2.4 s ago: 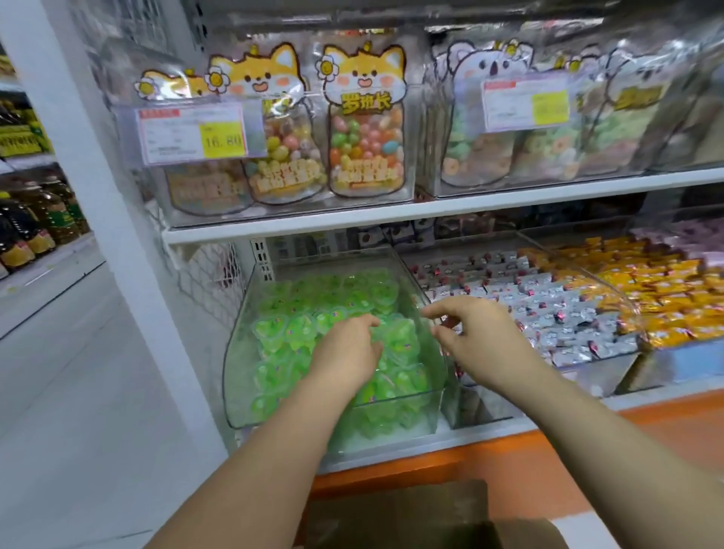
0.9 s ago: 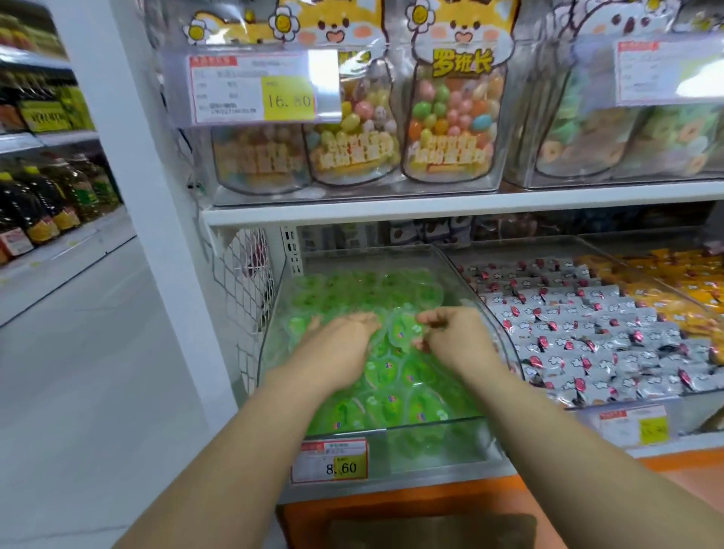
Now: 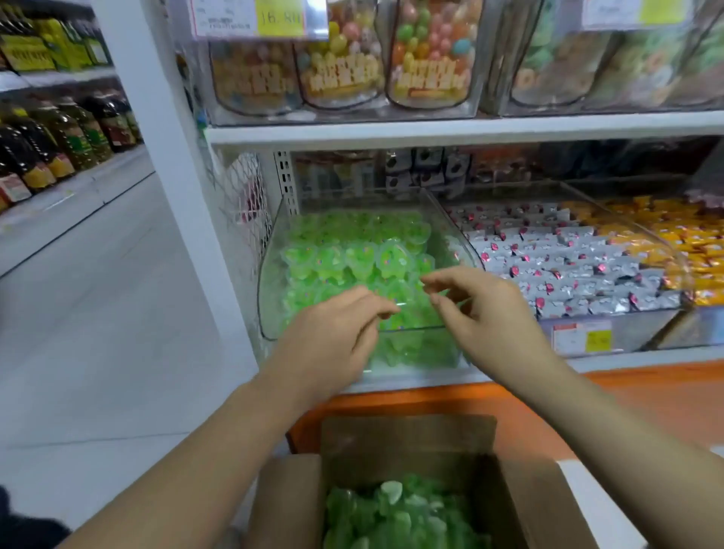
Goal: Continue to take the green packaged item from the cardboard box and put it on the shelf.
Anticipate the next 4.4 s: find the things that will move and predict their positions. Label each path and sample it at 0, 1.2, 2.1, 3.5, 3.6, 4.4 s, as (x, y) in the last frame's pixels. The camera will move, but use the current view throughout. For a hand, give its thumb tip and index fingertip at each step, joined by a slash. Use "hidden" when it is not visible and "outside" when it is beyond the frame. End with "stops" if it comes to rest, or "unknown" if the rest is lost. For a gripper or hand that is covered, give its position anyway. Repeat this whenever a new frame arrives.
handful of green jelly cups: hidden (412, 537) (411, 525) (403, 291) (399, 269) (392, 255)
left hand: (376, 317)/(396, 309) outside/(402, 502) (412, 538)/(409, 495) (391, 311)/(393, 263) (374, 295)/(376, 250) (362, 281)/(367, 251)
right hand: (431, 296)/(416, 280) outside/(427, 514) outside/(407, 521) (421, 330)/(422, 260) (411, 301)/(417, 238) (397, 241)/(397, 226)

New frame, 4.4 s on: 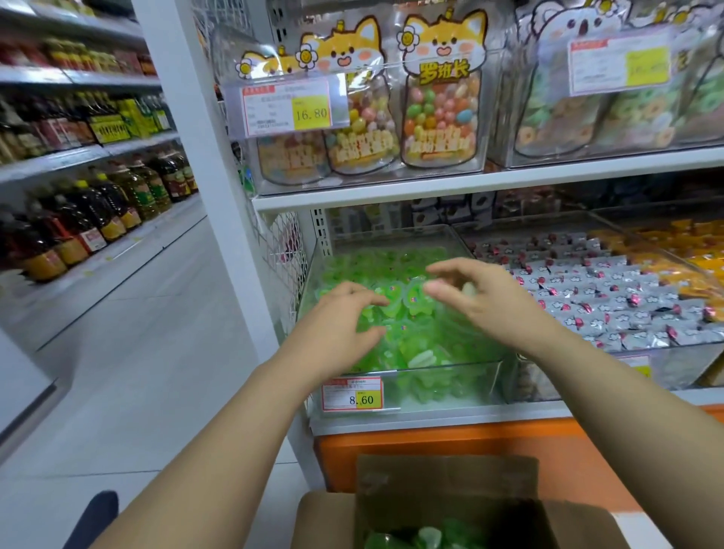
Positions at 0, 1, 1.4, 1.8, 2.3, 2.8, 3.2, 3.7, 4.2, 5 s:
handful of green jelly cups: (414, 299) (508, 338) (507, 322) (464, 273) (447, 282) (448, 292) stops
left hand: (388, 323)/(392, 294) (540, 349)/(531, 306) (492, 322)/(495, 298) (456, 285)/(452, 268) (440, 292)/(425, 271) (450, 283)/(443, 263) (452, 307)/(454, 283) (427, 301)/(429, 279) (442, 357)/(430, 338) (453, 321)/(456, 317)
right hand: (418, 287)/(419, 271) (518, 331)/(511, 317) (518, 323)/(512, 309) (538, 266)/(520, 259) (515, 301)/(500, 289) (503, 304)/(493, 290) (502, 306)/(492, 289) (499, 314)/(489, 292) (496, 321)/(486, 299) (496, 323)/(486, 299)

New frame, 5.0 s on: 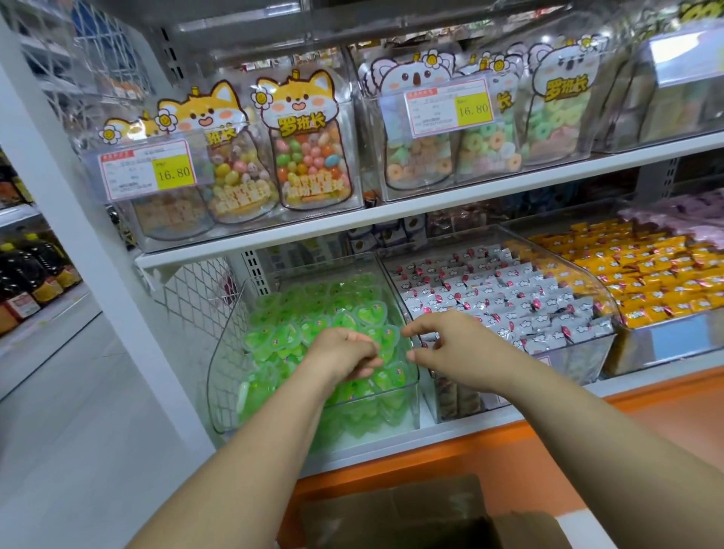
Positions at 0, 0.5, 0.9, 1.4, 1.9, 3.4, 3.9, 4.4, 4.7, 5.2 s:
green jelly cup: hidden hidden (263, 387) (267, 392) (291, 335) (346, 343) (329, 333) hidden hidden hidden
green jelly cup: hidden hidden hidden hidden hidden hidden (284, 383) (284, 340) (301, 333) (302, 340)
left hand: (375, 348)/(374, 345) (373, 342)/(364, 344) (242, 382)/(248, 366) (249, 410)/(262, 375) (271, 374)/(275, 351) (331, 352)/(333, 342) (269, 391)/(269, 354) (271, 345)/(263, 330) (293, 350)/(284, 339) (278, 348)/(274, 344)
right hand: (403, 348)/(396, 324) (410, 343)/(402, 325) (324, 374)/(313, 358) (278, 395)/(265, 356) (317, 327)/(310, 317) (392, 348)/(368, 332) (312, 379)/(300, 364) (305, 327)/(297, 326) (304, 336)/(302, 320) (325, 338)/(311, 323)

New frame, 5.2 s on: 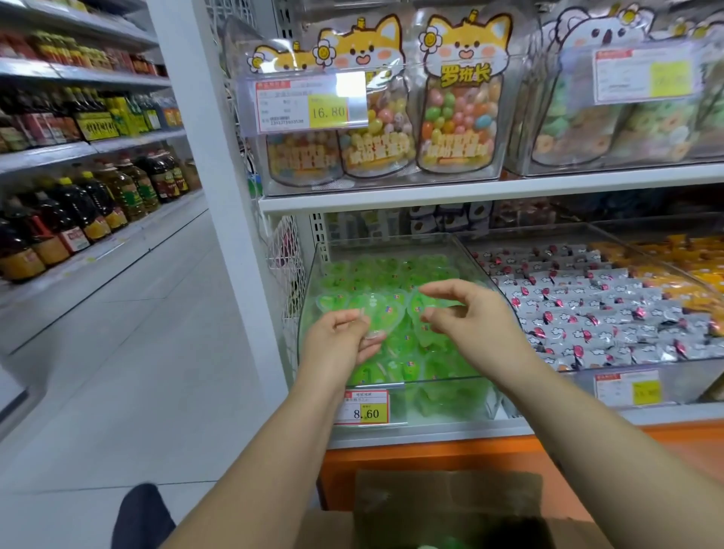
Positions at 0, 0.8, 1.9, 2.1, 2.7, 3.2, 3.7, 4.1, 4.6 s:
green jelly cup: (385, 311) (396, 326) (391, 318) stops
handful of green jelly cups: hidden hidden outside outside outside outside outside (423, 547) (442, 479)
green jelly cups: hidden hidden hidden outside outside outside outside outside (532, 478)
left hand: (367, 315)/(365, 310) (386, 329)/(383, 322) outside/(394, 531) outside/(394, 536) outside/(416, 535) outside/(423, 537) outside/(436, 539) outside/(443, 528) (476, 508)/(481, 457)
right hand: (424, 312)/(415, 295) (435, 342)/(416, 324) outside/(490, 543) outside/(470, 546) outside/(446, 543) outside/(437, 544) outside outside (530, 494)/(523, 476)

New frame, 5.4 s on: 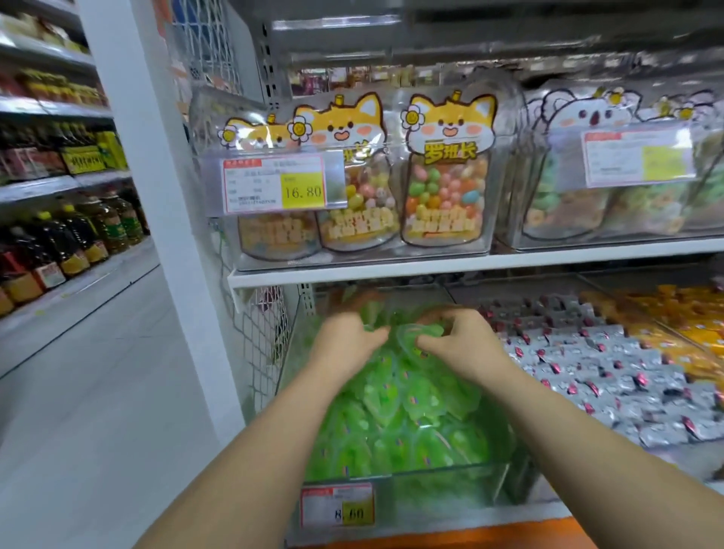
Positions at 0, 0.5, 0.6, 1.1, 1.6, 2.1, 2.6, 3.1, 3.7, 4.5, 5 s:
green jelly cups: (421, 340) (414, 340) (414, 341) (380, 364) (344, 391) (328, 418) (353, 405) (354, 405) (354, 405) hidden hidden
green jelly cup: hidden hidden hidden hidden hidden (414, 339) (414, 339) (405, 336) (404, 333) (306, 398) (303, 408)
left hand: (386, 323)/(369, 314) (390, 330)/(393, 312) (388, 326)/(393, 308) (356, 343)/(361, 329) (326, 376)/(337, 370) (311, 403)/(326, 393) (335, 422)/(349, 394) (347, 409)/(349, 376) (350, 417)/(344, 375) (270, 429)/(294, 397) (274, 428)/(294, 395)
right hand: (414, 336)/(411, 323) (409, 337)/(407, 320) (409, 337)/(407, 322) (373, 357)/(376, 338) (350, 405)/(355, 400) (336, 452)/(333, 449) (357, 380)/(350, 375) (405, 348)/(406, 306) (402, 338)/(415, 325) (307, 394)/(320, 386) (309, 418)/(305, 376)

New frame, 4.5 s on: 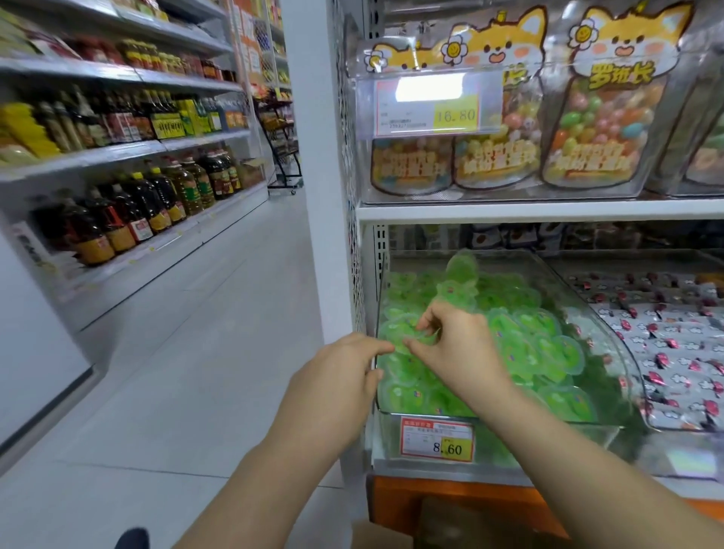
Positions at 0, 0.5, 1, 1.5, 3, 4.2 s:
green jelly cup: (455, 294) (455, 294) (455, 294) (455, 294) (423, 378) (409, 379)
left hand: (378, 359)/(398, 335) (381, 359)/(398, 333) (379, 361)/(396, 334) (381, 360)/(397, 334) (379, 357)/(393, 329) (407, 360)/(419, 342)
right hand: (403, 337)/(419, 330) (404, 359)/(398, 322) (426, 363)/(417, 317) (423, 370)/(421, 327) (439, 373)/(447, 373) (465, 295)/(452, 248)

